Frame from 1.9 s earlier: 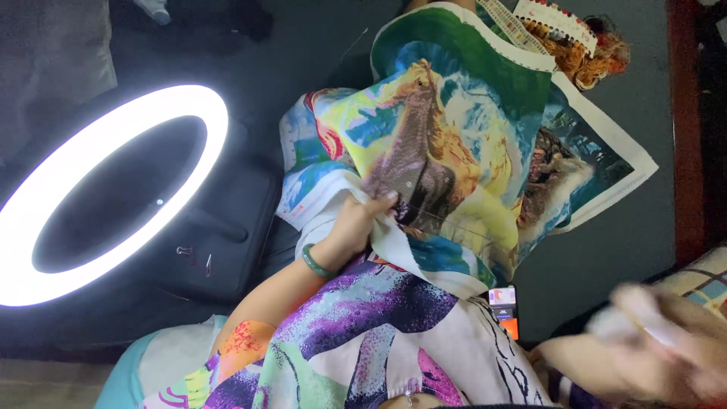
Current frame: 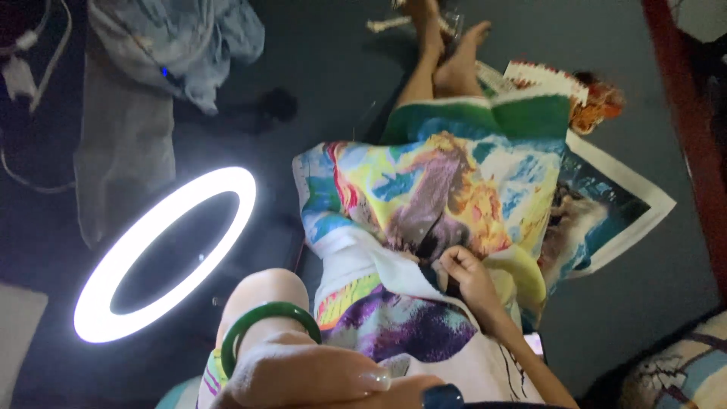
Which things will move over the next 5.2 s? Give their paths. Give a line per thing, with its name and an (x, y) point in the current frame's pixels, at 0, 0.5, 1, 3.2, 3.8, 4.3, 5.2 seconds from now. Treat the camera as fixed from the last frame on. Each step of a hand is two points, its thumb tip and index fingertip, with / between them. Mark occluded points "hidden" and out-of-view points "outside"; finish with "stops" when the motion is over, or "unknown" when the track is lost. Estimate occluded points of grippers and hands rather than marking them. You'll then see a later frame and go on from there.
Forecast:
horse-print cross-stitch canvas: (432, 191) (434, 202) (424, 209) (427, 199) (443, 224) (438, 215) (432, 206)
right hand: (444, 259)/(439, 266) (434, 259)/(433, 266) (434, 262)/(433, 265) (382, 244)/(385, 257) (415, 293)/(415, 289) (420, 299)/(417, 304) (415, 297)/(406, 305)

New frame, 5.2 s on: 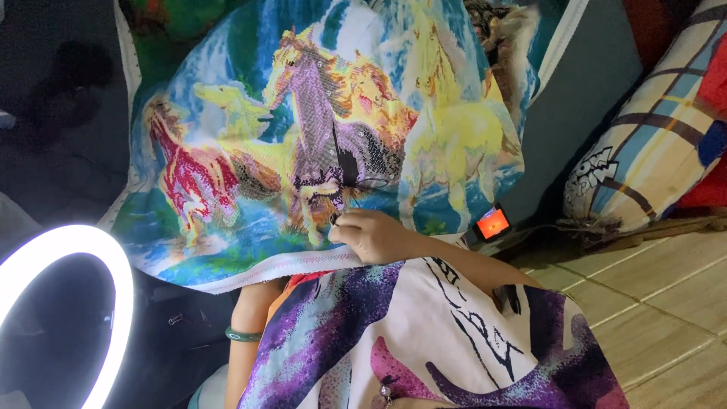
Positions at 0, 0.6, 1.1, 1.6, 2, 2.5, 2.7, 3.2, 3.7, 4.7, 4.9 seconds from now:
horse-print cross-stitch canvas: (316, 119) (320, 111) (315, 114) (311, 118) (297, 122) (308, 162) (315, 186) (281, 195) (275, 203) (276, 197) (278, 195)
left hand: (289, 288)/(279, 280) (252, 238)/(260, 232) (282, 210)/(281, 203) (278, 192)/(280, 193) (253, 193)/(277, 178) (283, 246)/(289, 255) (314, 256)/(309, 240) (277, 253)/(284, 244) (304, 247)/(307, 269) (310, 251)/(317, 264) (311, 250)/(319, 260)
right hand: (341, 231)/(336, 243) (325, 263)/(324, 256) (321, 247)/(326, 252) (328, 244)/(333, 250) (321, 257)/(323, 257) (345, 301)/(345, 303) (385, 310)/(382, 309) (512, 393)/(474, 352) (395, 399)/(383, 399) (314, 264)/(304, 266) (314, 262)/(304, 264)

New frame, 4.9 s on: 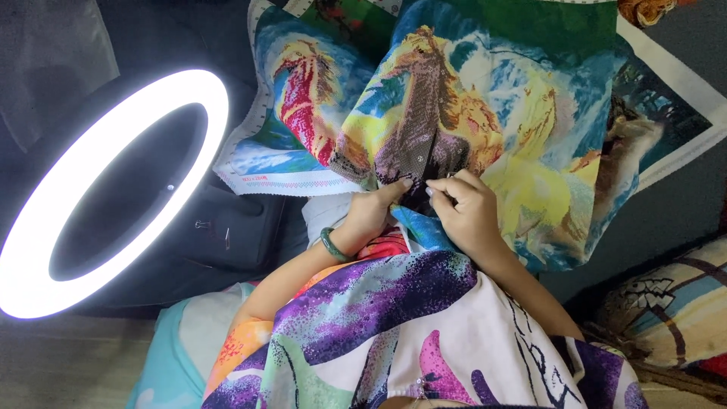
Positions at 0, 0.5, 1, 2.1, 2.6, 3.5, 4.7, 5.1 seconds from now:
left hand: (409, 182)/(398, 198) (408, 187)/(399, 188) (410, 185)/(395, 194) (407, 187)/(400, 189) (403, 204)/(409, 181) (402, 194)/(414, 180) (394, 198)/(401, 181) (398, 184)/(401, 180)
right hand: (436, 189)/(428, 183) (434, 186)/(427, 181) (433, 179)/(433, 182) (419, 185)/(415, 171) (413, 202)/(447, 190) (414, 181)/(420, 176) (536, 203)/(541, 198) (433, 184)/(436, 182)

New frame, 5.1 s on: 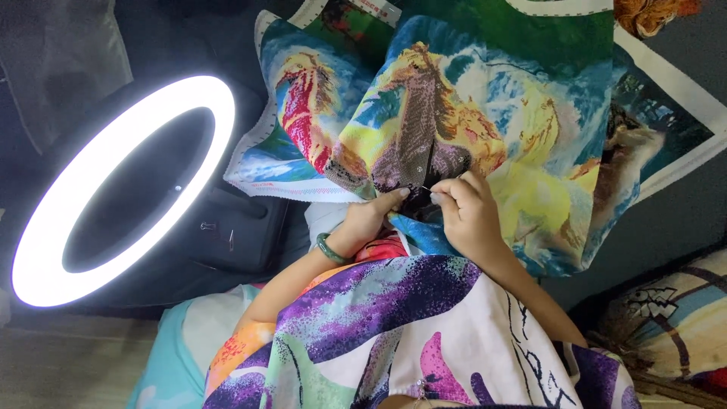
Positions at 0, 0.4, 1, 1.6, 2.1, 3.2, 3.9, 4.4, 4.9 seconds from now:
needle with dark thread: (425, 189) (423, 189) (422, 187) (422, 187) (423, 191) hidden (614, 248) (457, 201) (421, 187)
left hand: (400, 190)/(403, 186) (403, 193)/(403, 192) (406, 201)/(410, 181) (406, 187)/(407, 180) (410, 185)/(399, 198) (394, 195)/(413, 181) (397, 183)/(383, 205) (401, 178)/(392, 194) (404, 168)/(395, 178)
right hand: (433, 191)/(436, 189) (436, 195)/(430, 190) (439, 193)/(430, 187) (440, 194)/(428, 187) (431, 190)/(430, 190) (420, 189)/(417, 181) (670, 277)/(672, 280) (475, 197)/(469, 201) (437, 198)/(428, 189)

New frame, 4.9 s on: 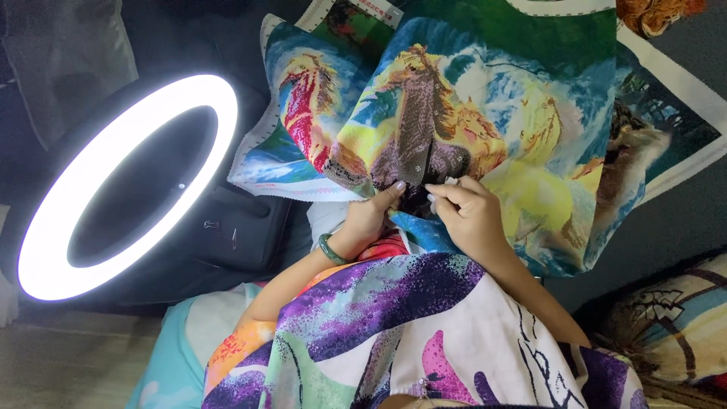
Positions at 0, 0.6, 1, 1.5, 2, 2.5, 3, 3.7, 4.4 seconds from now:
horse-print cross-stitch canvas: (415, 119) (415, 119) (415, 119) (414, 119) (416, 121) (419, 121) (411, 122) (411, 120) (418, 95)
needle with dark thread: (423, 186) (422, 186) (421, 185) (421, 189) (415, 195) (518, 214) (648, 239) (445, 184) hidden
left hand: (406, 168)/(398, 177) (411, 174)/(400, 185) (411, 167)/(399, 176) (411, 178)/(403, 188) (408, 188)/(403, 189) (398, 192)/(402, 176) (398, 183)/(386, 209) (406, 178)/(398, 195) (369, 187)/(374, 178)
right hand: (439, 196)/(429, 188) (440, 196)/(427, 187) (438, 194)/(425, 186) (430, 189)/(430, 192) (417, 189)/(426, 191) (412, 188)/(419, 186) (705, 268)/(685, 279) (455, 187)/(447, 185) (473, 178)/(457, 185)

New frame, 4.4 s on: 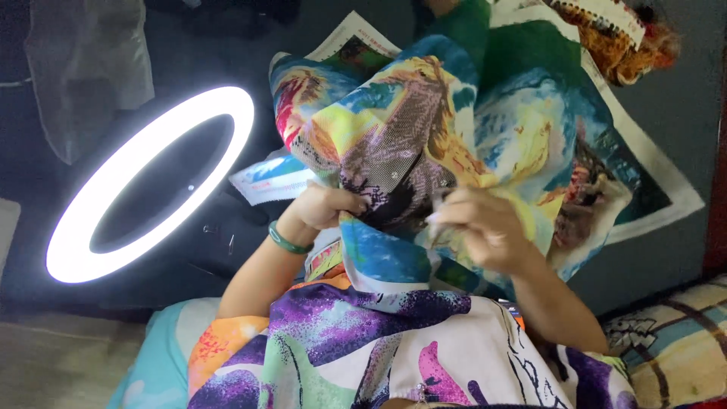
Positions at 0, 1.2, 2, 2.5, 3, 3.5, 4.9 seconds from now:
horse-print cross-stitch canvas: (407, 131) (448, 62) (446, 69) (460, 63) (458, 37) (443, 34) (452, 72)
needle with dark thread: hidden hidden (449, 142) hidden hidden hidden (435, 132)
left hand: (359, 213)/(364, 205) (411, 127)/(392, 89) (411, 132)/(400, 112) (418, 142)/(415, 135) (410, 137)/(419, 138) (419, 133)/(394, 112) (415, 144)/(416, 133)
right hand: (446, 215)/(429, 222) (374, 201)/(373, 207) (457, 150)/(452, 149) (492, 119)/(485, 116) (436, 73)/(423, 77) (410, 54)/(399, 48) (448, 142)/(445, 133)

